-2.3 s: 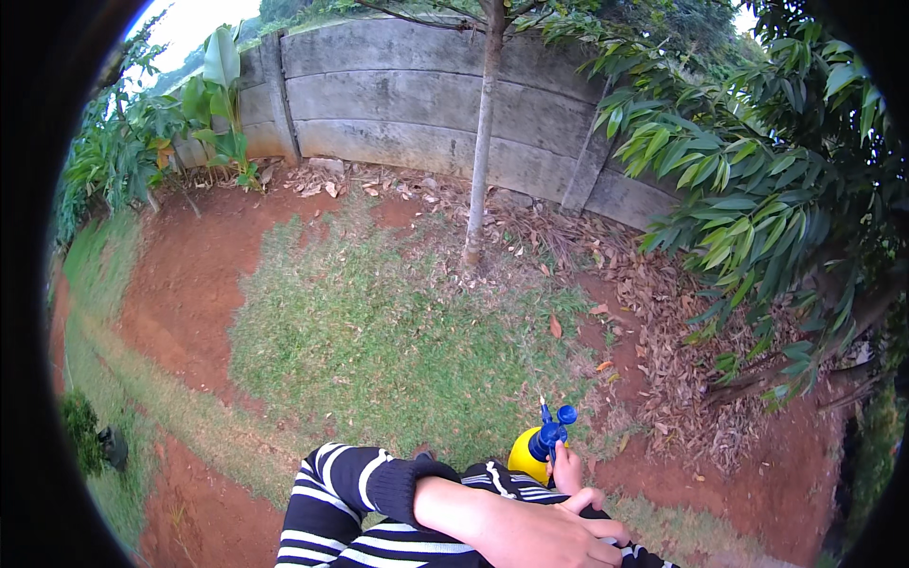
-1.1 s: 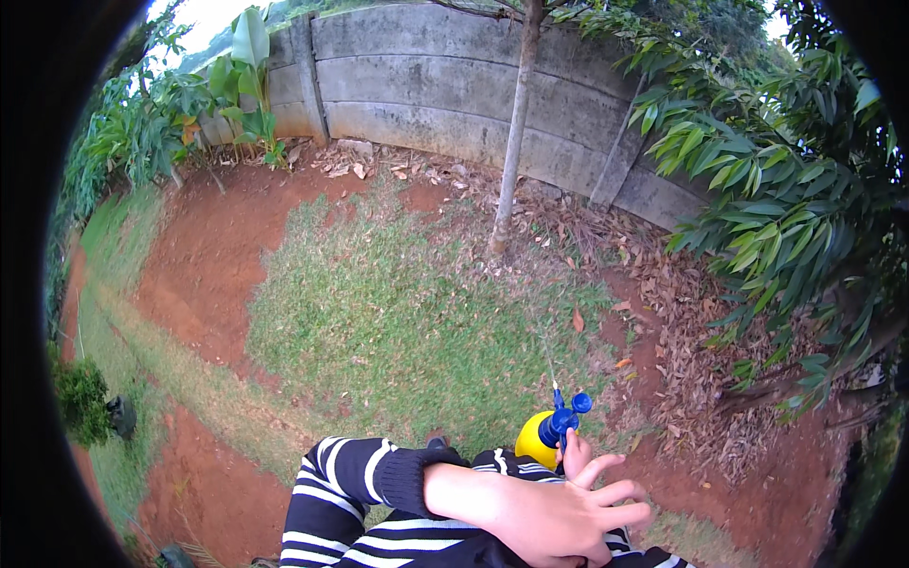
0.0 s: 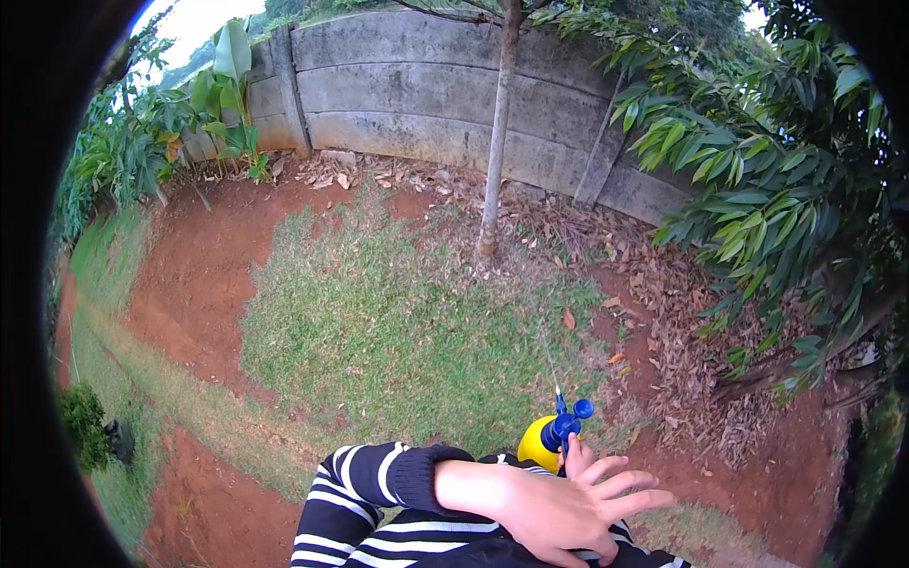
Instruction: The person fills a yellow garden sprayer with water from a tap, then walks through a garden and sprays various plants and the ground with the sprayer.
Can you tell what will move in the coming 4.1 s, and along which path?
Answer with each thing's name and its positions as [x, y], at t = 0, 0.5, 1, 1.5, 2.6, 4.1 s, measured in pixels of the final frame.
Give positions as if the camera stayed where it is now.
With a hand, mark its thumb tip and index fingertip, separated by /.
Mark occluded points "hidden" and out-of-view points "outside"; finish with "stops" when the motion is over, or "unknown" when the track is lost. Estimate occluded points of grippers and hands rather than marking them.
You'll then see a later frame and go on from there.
yellow garden sprayer with blue pump head: [550, 439] [557, 440] [578, 446] [592, 446] [458, 387] [293, 237]
left hand: outside/[591, 559] outside/[561, 559] [614, 418]/[630, 385] [594, 430]/[594, 395] [442, 385]/[429, 356] [307, 194]/[305, 208]
right hand: [574, 434]/[561, 452] [579, 434]/[566, 451] [591, 436]/[582, 454] [601, 437]/[594, 454] [469, 381]/[469, 399] [298, 242]/[309, 244]

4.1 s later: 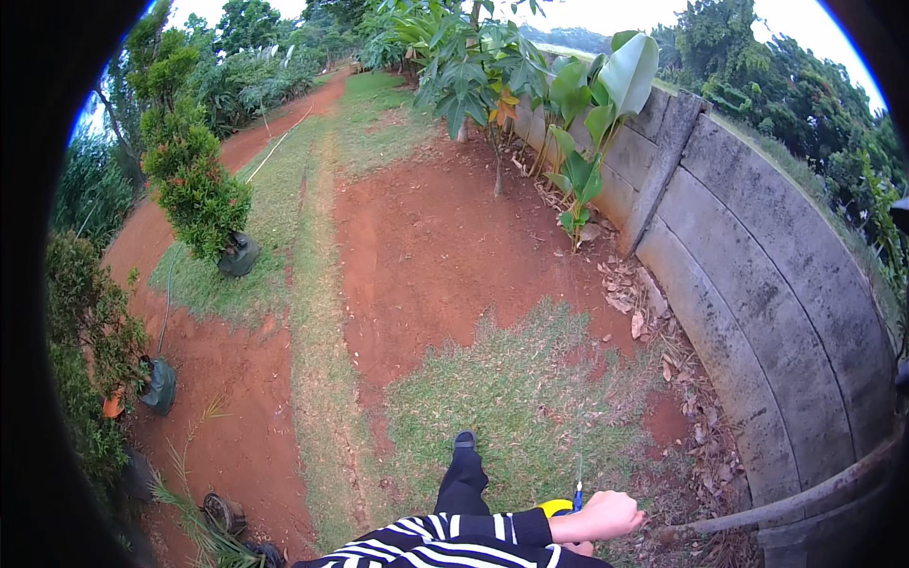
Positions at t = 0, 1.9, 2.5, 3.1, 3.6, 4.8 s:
yellow garden sprayer with blue pump head: [562, 508] [559, 389] [562, 395] [565, 393] [572, 364] [601, 280]
left hand: [628, 515]/[609, 518] [568, 377]/[571, 374] [570, 388]/[575, 381] [574, 386]/[577, 381] [587, 358]/[589, 350] [607, 168]/[606, 149]
right hand: [561, 503]/[568, 506] [548, 401]/[549, 409] [552, 405]/[553, 414] [556, 393]/[557, 407] [563, 383]/[569, 385] [615, 289]/[601, 307]

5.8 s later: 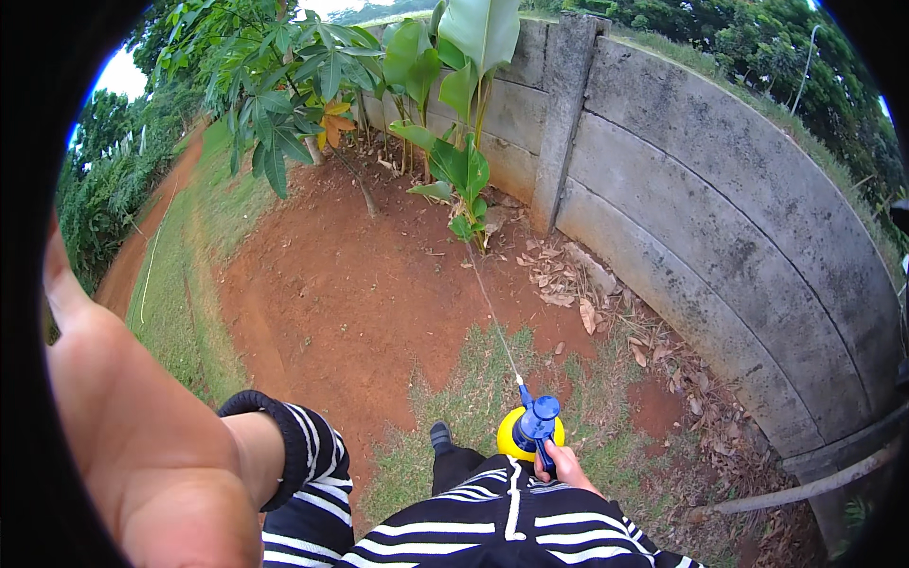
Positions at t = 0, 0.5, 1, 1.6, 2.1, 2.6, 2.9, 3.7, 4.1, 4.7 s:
yellow garden sprayer with blue pump head: [531, 430] [541, 438] [551, 435] [556, 439] [561, 442] [566, 446] [569, 449] [569, 437] [565, 407] [516, 292]
right hand: [548, 441]/[539, 470] [551, 446]/[542, 474] [553, 434]/[541, 459] [554, 436]/[542, 460] [558, 438]/[546, 461] [562, 444]/[550, 466] [564, 448]/[551, 469] [568, 453]/[564, 472] [572, 434]/[567, 452] [544, 339]/[532, 358]

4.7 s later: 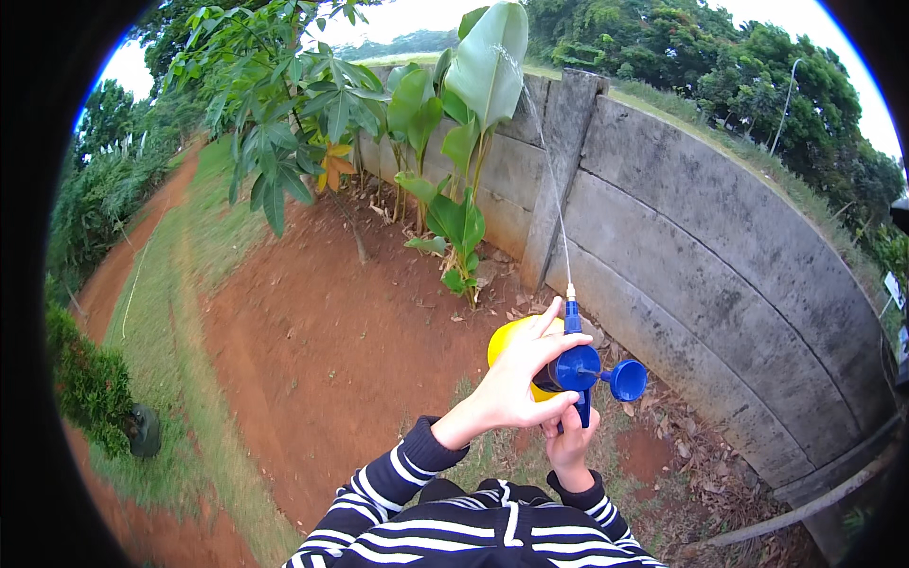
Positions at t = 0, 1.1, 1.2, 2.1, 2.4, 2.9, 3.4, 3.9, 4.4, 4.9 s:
yellow garden sprayer with blue pump head: [545, 364] [436, 306] [433, 299] [475, 237] [482, 250] [473, 284] [478, 346] [488, 391] [492, 404] [493, 404]
left hand: [570, 398]/[586, 341] [433, 317]/[446, 277] [431, 309]/[445, 269] [475, 237]/[482, 211] [481, 249]/[484, 227] [468, 278]/[471, 262] [475, 339]/[480, 320] [501, 378]/[505, 358] [503, 374]/[506, 370] [509, 374]/[511, 371]
right hand: [569, 405]/[556, 421] [438, 332]/[431, 350] [436, 323]/[429, 341] [475, 250]/[470, 267] [483, 261]/[481, 275] [476, 292]/[477, 306] [483, 356]/[485, 371] [503, 388]/[497, 409] stops

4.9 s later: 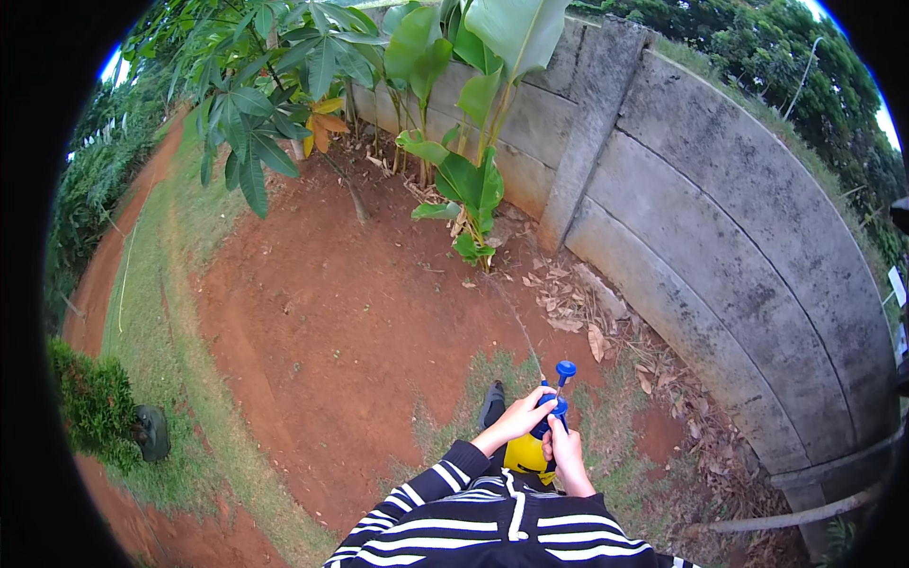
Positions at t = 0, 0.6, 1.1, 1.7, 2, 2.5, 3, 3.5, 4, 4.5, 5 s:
yellow garden sprayer with blue pump head: [535, 437] [535, 438] [523, 442] [485, 436] [447, 438] [403, 402] [364, 326] [328, 318] [302, 333] [269, 300] [261, 310]
left hand: [554, 404]/[554, 394] [555, 406]/[553, 394] [542, 411]/[542, 398] [491, 411]/[489, 390] [439, 406]/[446, 395] [444, 357]/[428, 378] [389, 274]/[381, 294] [330, 264]/[324, 285] [276, 286]/[287, 296] [265, 295]/[292, 297] [262, 308]/[283, 313]
right hand: [553, 417]/[546, 441] [552, 419]/[545, 443] [541, 425]/[535, 450] [498, 424]/[496, 450] [483, 424]/[474, 458] [429, 404]/[434, 427] [379, 336]/[384, 358] [342, 336]/[343, 352] [304, 341]/[303, 364] [231, 317]/[243, 327] [223, 313]/[235, 338]

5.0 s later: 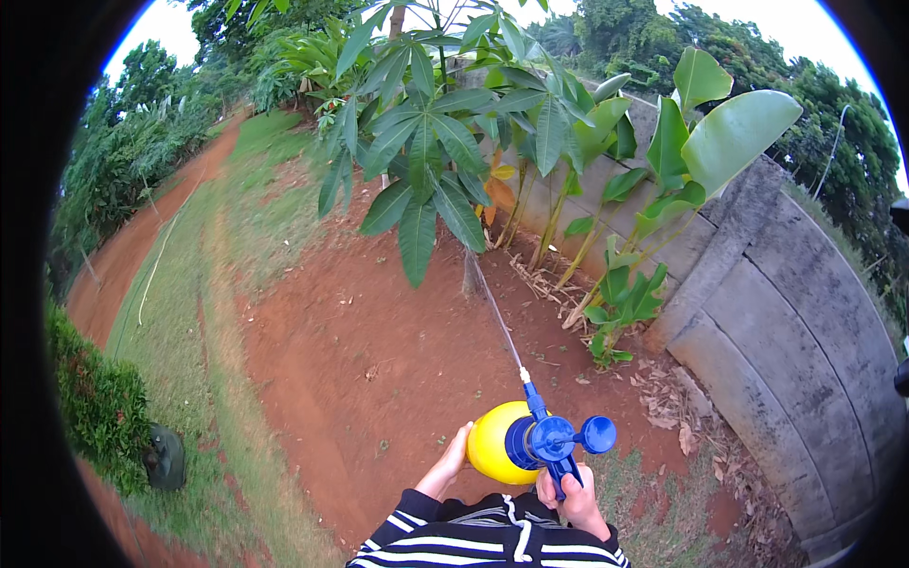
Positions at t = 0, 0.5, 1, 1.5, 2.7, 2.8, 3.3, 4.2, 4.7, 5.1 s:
yellow garden sprayer with blue pump head: [520, 442] [495, 438] [477, 442] [471, 451] [499, 472] [499, 471] [509, 470] [503, 461] [515, 464] [537, 462]
left hand: [467, 423]/[486, 427] [444, 422]/[466, 423] [430, 431]/[455, 431] [426, 443]/[450, 442] [459, 454]/[484, 459] [459, 453]/[484, 458] [465, 446]/[483, 453] [461, 440]/[477, 447] [473, 441]/[487, 450] [498, 437]/[508, 447]
right hand: [567, 475]/[550, 497] [541, 472]/[522, 490] [524, 476]/[504, 493] [519, 482]/[501, 501] [553, 493]/[520, 518] [554, 495]/[521, 519] [567, 498]/[530, 518] [555, 488]/[524, 507] [564, 489]/[534, 508] [588, 490]/[553, 508]

